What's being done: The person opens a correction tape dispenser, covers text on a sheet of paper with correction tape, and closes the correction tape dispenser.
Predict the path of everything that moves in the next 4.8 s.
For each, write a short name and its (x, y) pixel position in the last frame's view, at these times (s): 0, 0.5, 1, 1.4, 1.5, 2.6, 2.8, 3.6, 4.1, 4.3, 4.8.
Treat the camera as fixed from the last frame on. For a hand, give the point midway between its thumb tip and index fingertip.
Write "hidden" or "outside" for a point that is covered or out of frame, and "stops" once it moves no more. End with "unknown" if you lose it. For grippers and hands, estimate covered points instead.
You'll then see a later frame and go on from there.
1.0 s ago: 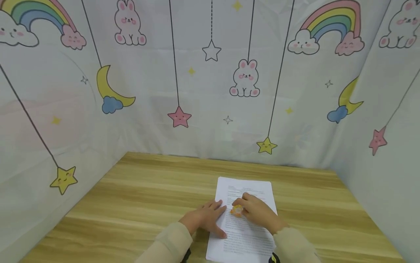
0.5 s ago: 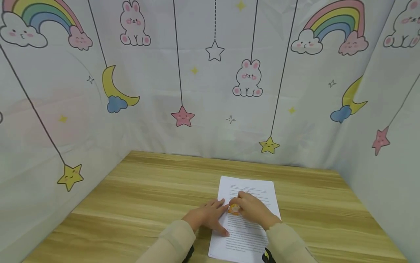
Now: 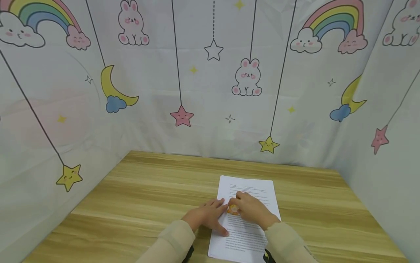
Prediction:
orange correction tape dispenser: (234, 209) (234, 210) (238, 210) (241, 210) (243, 210) (253, 212) (256, 213) (267, 209) (267, 216) (267, 216) (261, 215)
right hand: (230, 207) (231, 207) (234, 207) (236, 207) (238, 207) (249, 210) (251, 210) (263, 206) (263, 212) (262, 212) (257, 212)

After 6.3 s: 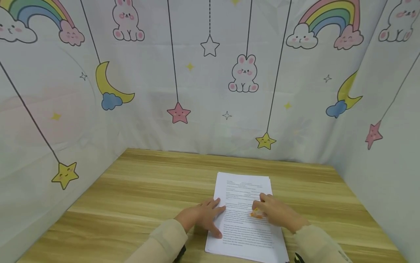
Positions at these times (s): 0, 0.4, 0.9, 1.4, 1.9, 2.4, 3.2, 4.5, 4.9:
orange correction tape dispenser: (257, 213) (263, 214) (269, 214) (275, 215) (278, 212) (261, 205) (242, 212) stops
right hand: (254, 209) (259, 209) (265, 210) (269, 212) (273, 206) (257, 203) (239, 208) stops

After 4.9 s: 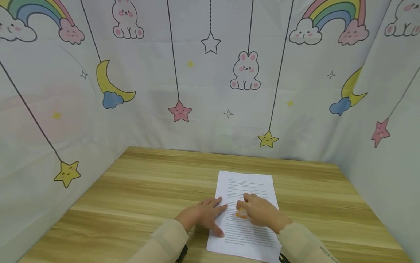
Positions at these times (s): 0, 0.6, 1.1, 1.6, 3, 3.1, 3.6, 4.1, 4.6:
orange correction tape dispenser: (242, 213) (246, 214) (250, 215) (256, 207) (261, 215) (260, 216) (258, 217) stops
right hand: (239, 208) (242, 209) (247, 210) (254, 204) (257, 211) (256, 212) stops

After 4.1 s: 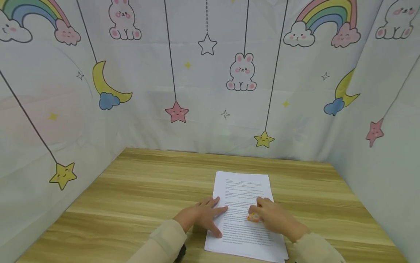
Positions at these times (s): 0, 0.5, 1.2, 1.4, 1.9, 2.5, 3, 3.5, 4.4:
orange correction tape dispenser: (253, 217) (254, 218) (263, 219) (268, 219) (276, 219) (274, 210) (249, 214) (236, 216) (230, 216)
right hand: (250, 214) (251, 213) (260, 214) (263, 215) (270, 216) (270, 207) (246, 211) (232, 213) (226, 213)

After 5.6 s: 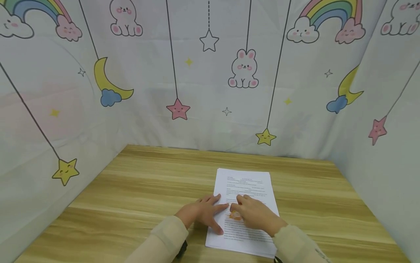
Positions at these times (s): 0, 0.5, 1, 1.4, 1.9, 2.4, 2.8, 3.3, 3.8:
orange correction tape dispenser: (236, 215) (242, 216) (248, 217) (251, 217) (253, 217) (258, 213) (252, 218) (255, 220) (255, 223)
right hand: (232, 211) (238, 212) (244, 213) (247, 213) (249, 213) (254, 210) (248, 214) (251, 217) (251, 219)

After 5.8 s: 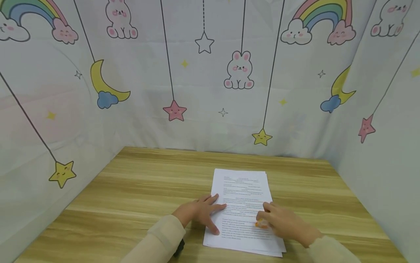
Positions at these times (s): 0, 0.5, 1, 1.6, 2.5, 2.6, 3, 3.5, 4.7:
orange correction tape dispenser: (262, 224) (271, 224) (276, 224) (279, 217) (258, 225) (257, 226) (250, 226) stops
right hand: (255, 220) (266, 220) (268, 222) (274, 213) (254, 222) (252, 222) (246, 222) (240, 223) (242, 226)

